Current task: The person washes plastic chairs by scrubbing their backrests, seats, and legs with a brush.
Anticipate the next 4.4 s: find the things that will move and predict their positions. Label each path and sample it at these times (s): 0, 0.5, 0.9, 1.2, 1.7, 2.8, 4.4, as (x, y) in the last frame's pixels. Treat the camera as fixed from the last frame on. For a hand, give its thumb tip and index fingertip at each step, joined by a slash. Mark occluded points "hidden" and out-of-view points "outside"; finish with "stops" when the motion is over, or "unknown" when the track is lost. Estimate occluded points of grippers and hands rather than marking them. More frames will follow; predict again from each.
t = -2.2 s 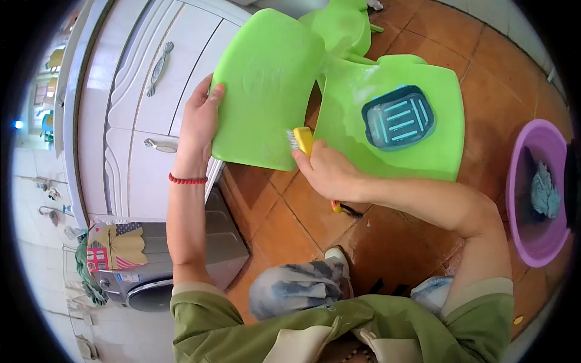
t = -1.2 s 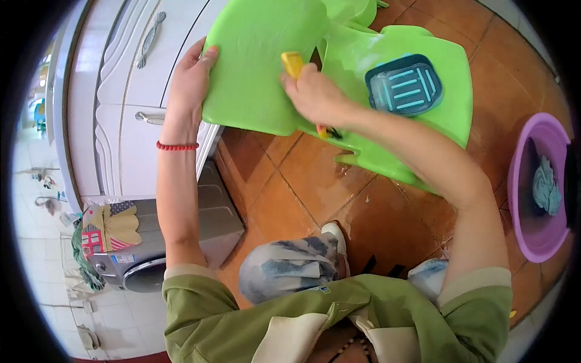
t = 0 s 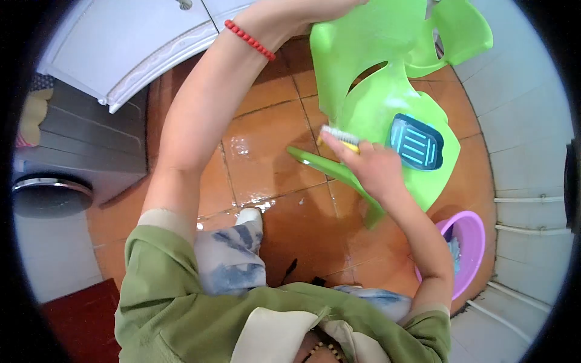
green plastic chair: (377, 95) (360, 112) (359, 124) (360, 117) (350, 127) (348, 136) (344, 125)
yellow scrub brush: (345, 142) (344, 146) (333, 158) (335, 144) (327, 156) (336, 177) (368, 162)
left hand: outside (371, 9)/(370, 9) (377, 9)/(375, 7) (373, 7)/(372, 4) (358, 8)/(359, 3) (343, 21)/(346, 13) (370, 31)/(375, 16)
right hand: (355, 156)/(330, 135) (359, 166)/(326, 143) (348, 168)/(318, 148) (352, 163)/(316, 140) (351, 164)/(317, 143) (358, 184)/(338, 162) (366, 174)/(379, 149)

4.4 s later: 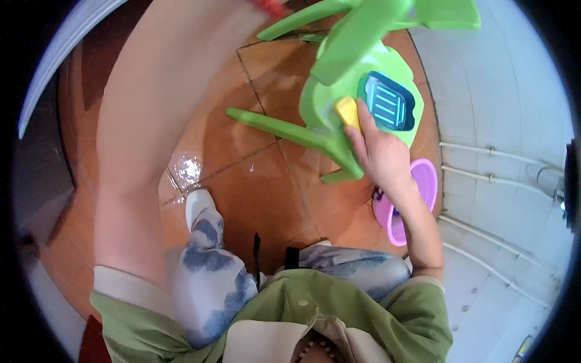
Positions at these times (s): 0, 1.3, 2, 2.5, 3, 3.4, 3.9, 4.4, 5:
green plastic chair: (345, 82) (333, 64) (293, 57) (288, 45) (281, 92) (243, 91) (263, 52) (274, 50) (261, 50)
green plastic chair: (431, 13) (431, 13) (431, 13) (431, 13) (449, 22) (453, 86) (459, 112) (458, 110) (442, 110)
yellow scrub brush: (350, 116) (369, 92) (383, 76) outside (410, 37) (441, 104) (413, 108) (398, 97) (443, 121)
teal soap dish: (388, 102) (388, 102) (401, 59) outside (433, 108) stops
left hand: outside (291, 69)/(297, 56) (217, 82)/(228, 70) (212, 87)/(219, 79) (205, 136)/(208, 134) (161, 133)/(164, 132) (186, 70)/(189, 68) (189, 67)/(192, 65) (188, 68)/(194, 64)
right hand: (349, 130)/(362, 102) (365, 114)/(383, 85) (395, 95)/(399, 85) (396, 18)/(398, 12) (423, 52)/(421, 49) (447, 114)/(445, 113) (419, 123)/(424, 109) (413, 110)/(418, 103) (432, 131)/(449, 126)

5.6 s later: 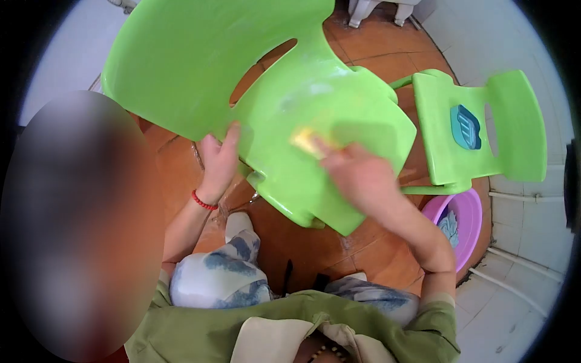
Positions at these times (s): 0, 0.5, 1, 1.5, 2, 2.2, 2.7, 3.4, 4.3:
green plastic chair: (277, 95) (274, 86) (273, 91) (278, 76) (272, 90) (283, 79) (278, 80) (285, 69) (275, 79)
yellow scrub brush: (311, 143) (270, 116) (299, 64) (271, 89) (289, 67) (255, 95) (247, 114) (272, 77) (317, 61)
left hand: (236, 124)/(239, 114) (232, 122)/(232, 107) (234, 122)/(237, 112) (235, 126)/(241, 132) (240, 133)/(245, 126) stops
right hand: (340, 160)/(327, 135) (308, 123)/(287, 94) (301, 99)/(293, 68) (297, 108)/(280, 77) (286, 98)/(284, 65) (273, 110)/(266, 78) (263, 125)/(255, 91) (285, 97)/(277, 66) (322, 81)/(323, 47)

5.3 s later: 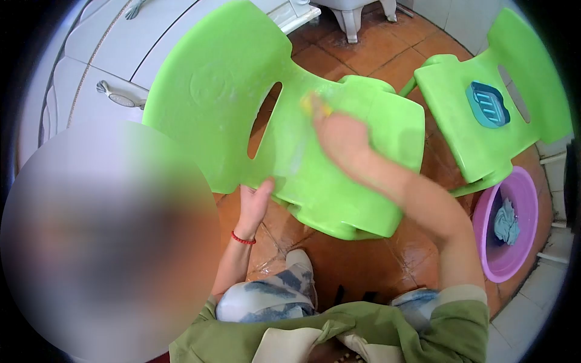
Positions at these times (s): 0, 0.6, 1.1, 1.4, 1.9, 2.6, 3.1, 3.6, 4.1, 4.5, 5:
green plastic chair: (286, 127) (289, 126) (287, 133) (287, 132) (288, 135) (289, 135) (285, 139) (286, 139) (288, 139) stops
yellow scrub brush: (315, 107) (305, 150) (327, 112) (300, 167) (332, 107) (300, 172) (320, 119) (338, 108) (318, 179) (315, 186) (328, 161)
left hand: (269, 180)/(272, 170) (271, 180)/(274, 173) (280, 185)/(284, 175) stops
right hand: (324, 132)/(314, 103) (332, 152)/(311, 127) (344, 128)/(326, 106) (331, 158)/(306, 140) (351, 122)/(329, 102) (332, 166)/(302, 150) (329, 136)/(313, 116) (346, 133)/(333, 112) (344, 171)/(324, 152) (337, 178)/(320, 161) (354, 157)/(336, 138)

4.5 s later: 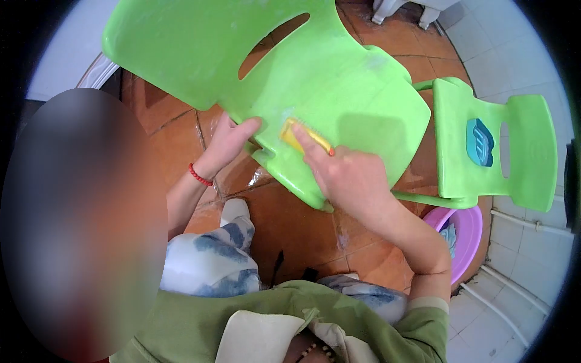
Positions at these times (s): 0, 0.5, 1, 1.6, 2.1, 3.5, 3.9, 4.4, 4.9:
green plastic chair: (290, 73) (291, 73) (288, 76) (286, 90) (284, 89) (288, 76) (272, 77) (282, 87) (279, 94)
yellow scrub brush: (303, 138) (328, 117) (377, 62) (311, 163) (315, 171) (393, 125) (475, 138) (424, 145) (328, 187)
left hand: (258, 121)/(265, 110) (256, 121)/(264, 109) (256, 122)/(263, 110) (258, 119)/(265, 111) (260, 120)/(267, 112) (256, 126)/(259, 117) (246, 176)/(240, 126) (284, 177)/(269, 122) (280, 177)/(270, 128)
right hand: (331, 138)/(320, 113) (356, 124)/(349, 97) (375, 92)/(371, 61) (339, 178)/(327, 145) (330, 185)/(312, 153) (398, 146)/(407, 112) (473, 142)/(476, 148) (434, 175)/(441, 144) (350, 202)/(336, 172)

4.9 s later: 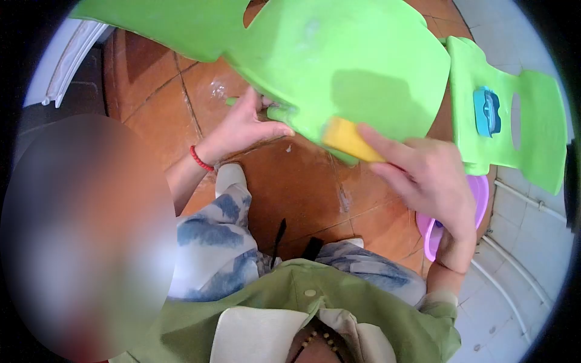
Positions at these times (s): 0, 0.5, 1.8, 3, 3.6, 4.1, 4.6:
green plastic chair: (295, 36) (296, 38) (289, 33) (305, 22) (305, 18) (303, 17) (297, 18)
yellow scrub brush: (354, 142) (351, 151) (402, 48) (367, 136) (440, 34) (407, 23) (345, 28)
left hand: (293, 131)/(282, 75) (291, 132)/(283, 75) (291, 132)/(282, 78) (300, 122)/(281, 82) (302, 101)/(284, 78) stops
right hand: (379, 161)/(365, 124) (375, 173)/(359, 138) (402, 86)/(404, 58) (390, 159)/(394, 125) (430, 64)/(432, 42) (406, 55)/(402, 25) (368, 56)/(355, 30)

